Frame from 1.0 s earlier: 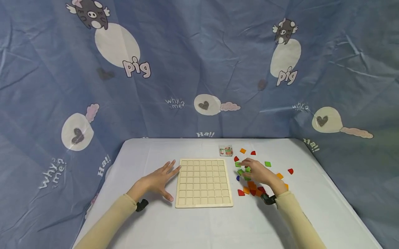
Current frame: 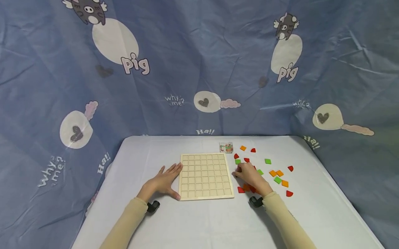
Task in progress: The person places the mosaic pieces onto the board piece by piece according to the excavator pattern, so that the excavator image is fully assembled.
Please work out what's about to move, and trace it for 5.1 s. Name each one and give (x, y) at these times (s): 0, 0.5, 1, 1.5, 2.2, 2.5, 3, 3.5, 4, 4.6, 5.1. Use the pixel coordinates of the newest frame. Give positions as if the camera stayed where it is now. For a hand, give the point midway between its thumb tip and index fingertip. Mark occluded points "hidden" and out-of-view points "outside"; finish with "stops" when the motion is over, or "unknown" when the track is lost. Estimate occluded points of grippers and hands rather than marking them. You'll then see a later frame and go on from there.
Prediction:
small blue mosaic piece: (238, 171) (237, 173) (236, 174) (236, 174) (229, 164) (226, 164) stops
right hand: (230, 174) (230, 173) (229, 176) (230, 176) (224, 165) (220, 166) (219, 165) (219, 165) (227, 158) (239, 147) (238, 151)

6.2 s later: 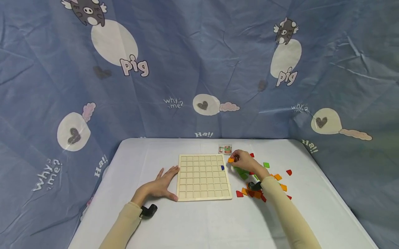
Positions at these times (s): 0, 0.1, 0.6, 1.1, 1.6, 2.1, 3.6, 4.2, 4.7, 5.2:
orange square mosaic piece: (231, 160) (229, 163) (223, 172) stops
green square mosaic piece: (266, 165) (266, 165) (266, 165) (266, 165) (266, 165) (266, 165) (266, 164) (266, 165) (241, 163) (217, 166)
right hand: (227, 162) (225, 165) (220, 173) (219, 174) (218, 173) (218, 174) (261, 164) (261, 166) (237, 164) (213, 166)

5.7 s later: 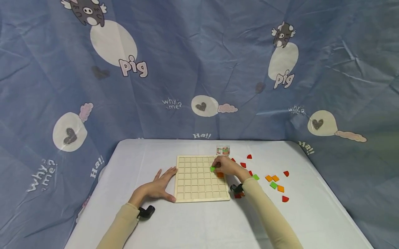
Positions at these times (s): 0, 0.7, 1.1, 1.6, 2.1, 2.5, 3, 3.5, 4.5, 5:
green square mosaic piece: (256, 177) hidden hidden (256, 176) (246, 171) (224, 171) (214, 174) stops
green square mosaic piece: (244, 171) (244, 171) (244, 171) (244, 171) (244, 171) (244, 171) (244, 171) (244, 171) (243, 171) (235, 169)
right hand: (208, 169) (222, 166) (247, 174) (252, 178) (242, 173) (219, 172) (210, 175) (210, 175) (240, 172) (231, 170)

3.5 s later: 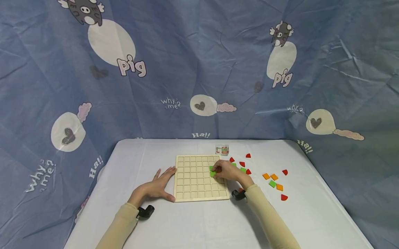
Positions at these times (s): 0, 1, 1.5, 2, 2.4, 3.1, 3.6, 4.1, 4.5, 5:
green square mosaic piece: (243, 169) (242, 170) (234, 168) (210, 172) (206, 173) stops
right hand: (209, 174) (239, 171) (230, 169) (206, 173) (201, 174) (202, 175) (218, 165) (230, 165) (228, 166) (227, 167)

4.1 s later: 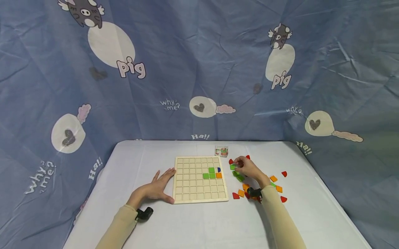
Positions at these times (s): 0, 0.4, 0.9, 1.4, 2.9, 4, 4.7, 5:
green square mosaic piece: (233, 167) (232, 167) (231, 168) (229, 167) (198, 176) stops
green square mosaic piece: (236, 174) (236, 174) (236, 174) (236, 174) (236, 174) (236, 173) (234, 172) (224, 168)
right hand: (230, 166) (228, 167) (226, 169) (223, 168) (194, 176) (232, 173) (230, 173) (220, 170)

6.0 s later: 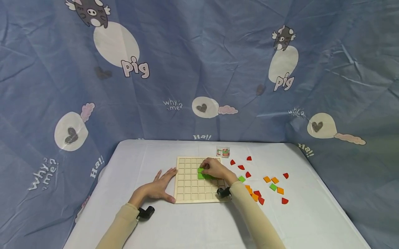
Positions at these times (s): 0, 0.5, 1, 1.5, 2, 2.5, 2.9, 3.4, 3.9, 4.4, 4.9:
red quarter-circle mosaic piece: (233, 163) (233, 163) (233, 163) (232, 162) (232, 163) (229, 164) (218, 166) (207, 170) stops
right hand: (196, 170) (196, 170) (212, 164) (228, 162) (228, 164) (225, 164) (214, 167) (203, 171) (203, 171) (202, 171) (205, 167)

